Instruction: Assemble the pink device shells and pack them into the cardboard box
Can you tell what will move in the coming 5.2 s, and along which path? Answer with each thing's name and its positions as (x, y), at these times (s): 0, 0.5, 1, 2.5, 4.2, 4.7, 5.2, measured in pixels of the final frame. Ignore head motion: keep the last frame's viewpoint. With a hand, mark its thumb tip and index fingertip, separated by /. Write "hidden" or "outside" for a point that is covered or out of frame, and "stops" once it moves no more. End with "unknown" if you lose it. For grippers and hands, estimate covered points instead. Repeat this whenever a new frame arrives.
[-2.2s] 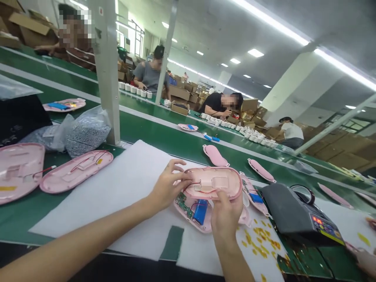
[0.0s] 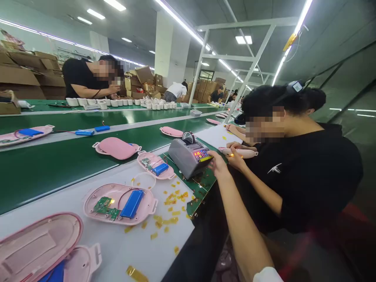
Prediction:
pink shell base with circuit board and battery: (68, 269) (68, 269) (68, 269) outside hidden hidden hidden
pink shell cover: hidden hidden (0, 274) outside hidden hidden (111, 148)
pink shell base with circuit board and battery: (119, 204) (119, 204) (119, 204) (119, 204) hidden hidden outside
right hand: (208, 150)/(205, 152) (208, 162)/(203, 168) (156, 185)/(159, 185) outside unknown

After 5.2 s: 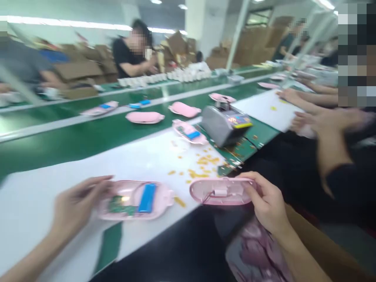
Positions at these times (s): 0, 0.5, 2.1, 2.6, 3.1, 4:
pink shell base with circuit board and battery: (135, 200) (144, 203) stops
pink shell cover: (223, 191) (99, 193) hidden hidden (107, 182) (103, 192)
small piece of yellow tape: hidden hidden hidden hidden (189, 155) (102, 191)
left hand: (111, 181)/(110, 180) (73, 201)/(68, 195) unknown
right hand: (243, 182)/(236, 181) (118, 169)/(122, 168) (242, 112)/(241, 117) (242, 128)/(238, 136) (186, 148)/(190, 154) (102, 181)/(108, 177)

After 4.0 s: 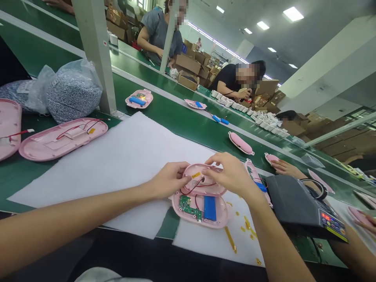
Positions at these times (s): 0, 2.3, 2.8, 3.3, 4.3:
pink shell cover: (203, 179) hidden hidden (240, 141) (240, 141)
pink shell base with circuit board and battery: (139, 99) hidden hidden (210, 197) (196, 199)
pink shell cover: hidden hidden hidden (284, 264) (202, 176)

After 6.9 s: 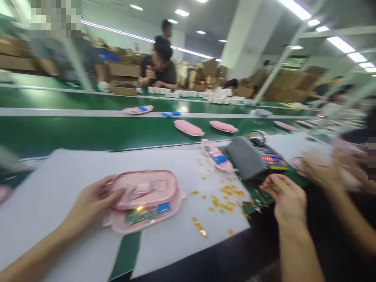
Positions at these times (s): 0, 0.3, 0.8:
right hand: (261, 173)/(261, 178) (133, 187)/(134, 193) (123, 188)/(124, 194)

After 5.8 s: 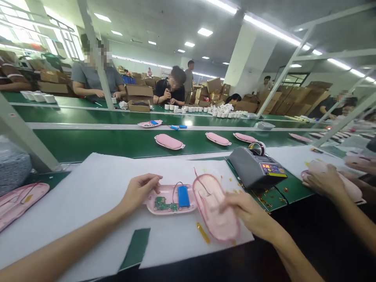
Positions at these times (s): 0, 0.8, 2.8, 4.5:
pink shell cover: (215, 207) (169, 183) hidden hidden
left hand: (161, 179)/(163, 181) (157, 182)/(155, 172) unknown
right hand: (232, 207)/(222, 214) (180, 175)/(174, 170) (276, 179)/(279, 186) (291, 166)/(291, 171)

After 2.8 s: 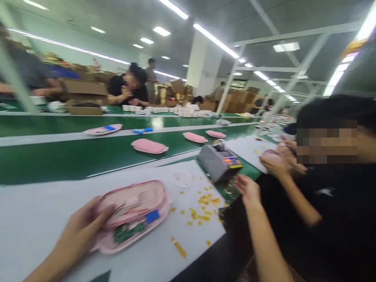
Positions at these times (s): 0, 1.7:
right hand: (240, 172)/(242, 177) (248, 158)/(249, 162)

